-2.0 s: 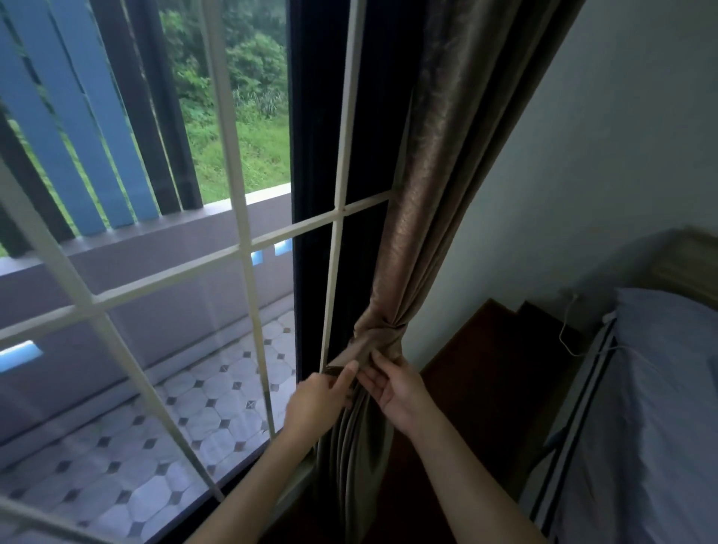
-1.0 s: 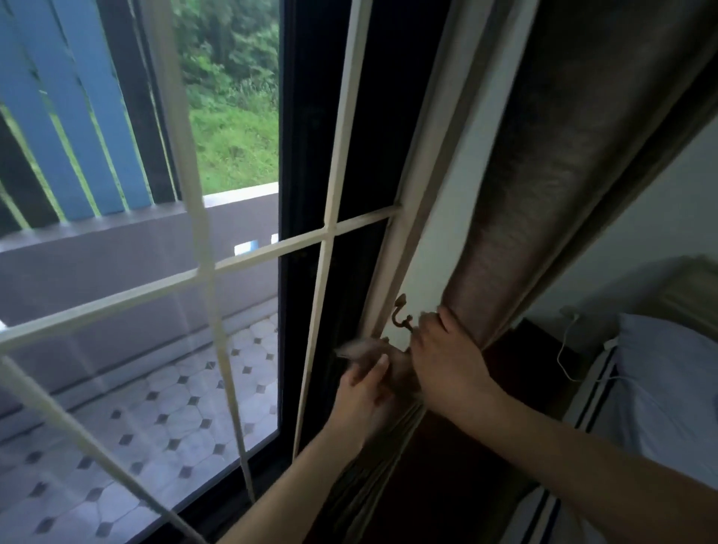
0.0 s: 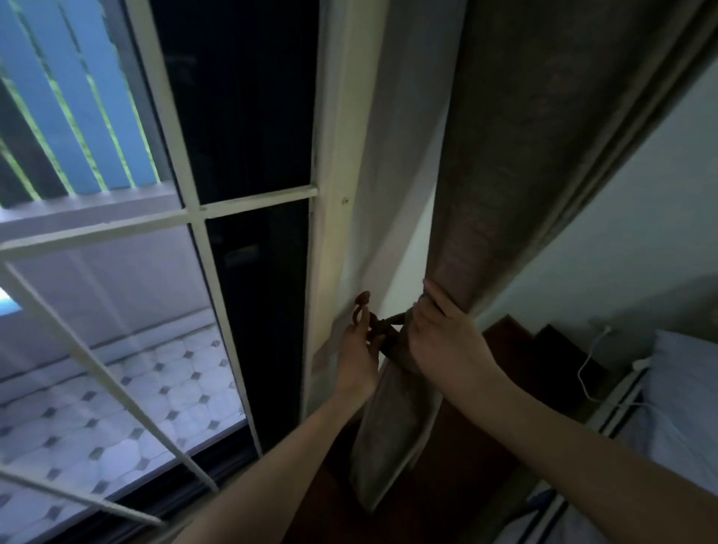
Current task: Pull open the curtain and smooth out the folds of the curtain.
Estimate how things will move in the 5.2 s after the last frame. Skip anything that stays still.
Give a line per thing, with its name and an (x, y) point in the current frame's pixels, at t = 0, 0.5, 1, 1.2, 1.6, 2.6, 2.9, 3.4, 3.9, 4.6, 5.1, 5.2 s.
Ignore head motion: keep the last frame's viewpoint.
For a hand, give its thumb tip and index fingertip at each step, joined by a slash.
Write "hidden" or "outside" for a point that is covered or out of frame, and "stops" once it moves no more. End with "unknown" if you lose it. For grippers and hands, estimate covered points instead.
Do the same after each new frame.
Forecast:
brown pleated curtain: (494, 219) (483, 215) (471, 213) (472, 205) (460, 215) (422, 209) (396, 193) (386, 211) (363, 222) (404, 215) (401, 239) (399, 241)
left hand: (376, 332)/(369, 301) (358, 341)/(371, 303) (362, 349)/(381, 307) (356, 351)/(373, 313) (378, 361)/(384, 351) (357, 375)/(362, 362) (342, 346)/(329, 344) (341, 401)/(321, 397) (327, 395)/(311, 400) (361, 310)/(351, 307) (337, 379)/(339, 360) (349, 375)/(347, 356)
right hand: (435, 344)/(434, 331) (429, 340)/(422, 326) (408, 338)/(408, 324) (405, 343)/(405, 323) (423, 394)/(417, 365) (385, 369)/(388, 358) (370, 384)/(377, 362) (374, 377)/(386, 354) (367, 389)/(359, 382) (422, 284)/(415, 268) (392, 369)/(401, 345) (394, 366)/(395, 345)

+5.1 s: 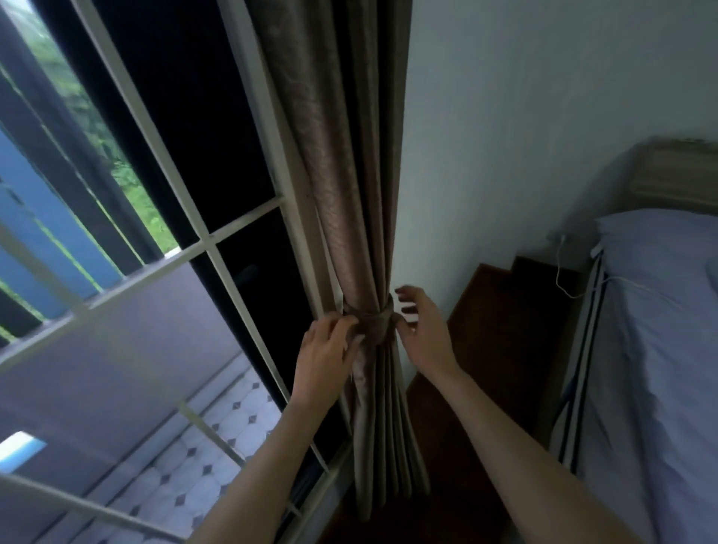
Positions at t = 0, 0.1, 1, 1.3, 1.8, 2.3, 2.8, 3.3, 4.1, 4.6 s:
brown pleated curtain: (357, 213) (356, 215) (311, 209) (303, 235) (292, 249) (300, 235) (298, 221) (293, 224) (304, 230) (312, 231)
left hand: (357, 338)/(351, 325) (364, 331)/(356, 319) (349, 282)/(339, 296) (345, 369)/(343, 355) (352, 354)/(352, 362) (369, 319)/(361, 315) (366, 311)/(362, 311) (363, 310)/(360, 309) (362, 306)/(357, 308) (361, 244)/(352, 261)
right hand: (395, 314)/(393, 294) (395, 312)/(389, 296) (390, 255)/(382, 248) (392, 335)/(385, 327) (396, 340)/(385, 338) (399, 293)/(385, 290) (393, 293)/(387, 297) (397, 298)/(380, 297) (398, 286)/(392, 288) (387, 224)/(382, 233)

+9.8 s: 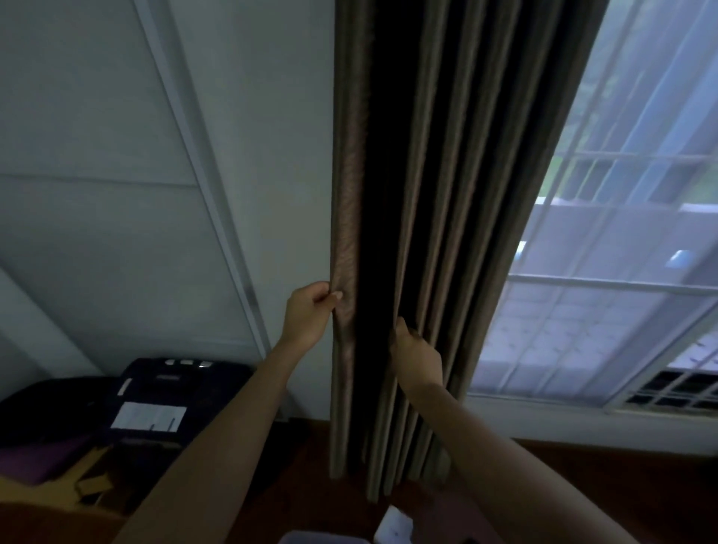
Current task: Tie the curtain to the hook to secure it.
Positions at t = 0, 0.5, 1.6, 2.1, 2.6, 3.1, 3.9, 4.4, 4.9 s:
left hand: (336, 295)/(327, 311) (360, 304)/(356, 323) (328, 311)/(332, 311) (342, 311)/(341, 315) (343, 321)/(351, 319) (346, 307)/(349, 314) (353, 315)/(341, 331) (356, 324)/(367, 323) (380, 319)/(364, 333)
right hand: (398, 339)/(399, 315) (388, 361)/(383, 333) (408, 253)/(432, 208) (372, 342)/(373, 334) (349, 345)/(346, 338) (437, 270)/(444, 230) (385, 350)/(379, 324) (364, 354)/(360, 333) (372, 355)/(371, 326)

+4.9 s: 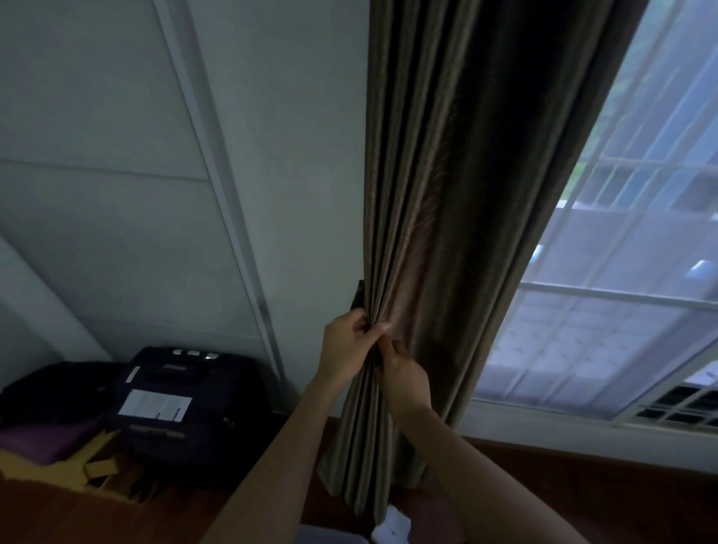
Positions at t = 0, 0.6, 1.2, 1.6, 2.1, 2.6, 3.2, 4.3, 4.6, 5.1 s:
brown pleated curtain: (447, 252) (452, 241) (461, 240) (457, 246) (450, 248) (445, 255) (448, 241) (411, 234) (410, 235) (418, 242)
left hand: (387, 324)/(370, 337) (401, 313)/(402, 317) (406, 300)/(409, 299) (403, 302)/(405, 299) (390, 307)/(397, 308) (384, 310)/(388, 320) (385, 302)/(379, 314) (403, 314)/(403, 312) (403, 311)/(393, 314) (402, 332)/(391, 306)
right hand: (377, 359)/(377, 330) (398, 351)/(398, 338) (477, 297)/(508, 279) (491, 278)/(499, 268) (417, 340)/(420, 304) (388, 350)/(383, 328) (472, 289)/(496, 265) (394, 362)/(401, 321) (395, 365)/(397, 321) (443, 362)/(438, 339)

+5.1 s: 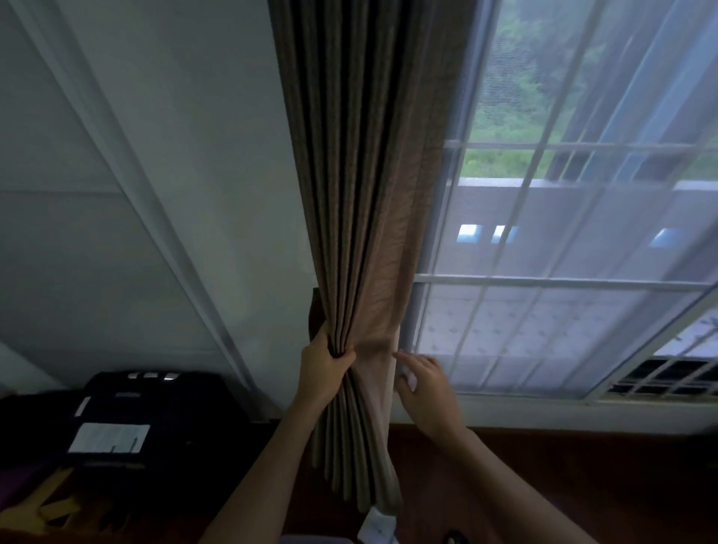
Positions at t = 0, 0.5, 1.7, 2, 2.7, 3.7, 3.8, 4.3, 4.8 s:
brown pleated curtain: (365, 247) (383, 236) (379, 234) (368, 234) (375, 236) (363, 235) (363, 235) (369, 234) (379, 232)
brown fabric curtain tieback: (316, 314) (316, 314) (316, 314) (313, 306) (335, 323) (347, 348) (349, 347) (384, 349) (396, 338)
left hand: (353, 347)/(340, 320) (369, 363)/(368, 346) (348, 330)/(353, 318) (334, 328)/(334, 312) (328, 336)/(328, 349) (351, 361)/(338, 368) (355, 360)/(329, 342) (382, 342)/(361, 309) (386, 329)/(372, 314)
right hand: (400, 375)/(394, 350) (374, 323)/(409, 263) (364, 334)/(374, 305) (363, 326)/(371, 302) (379, 314)/(382, 291) (363, 347)/(368, 315) (362, 345)/(368, 314) (379, 348)/(377, 304) (394, 342)/(402, 332)

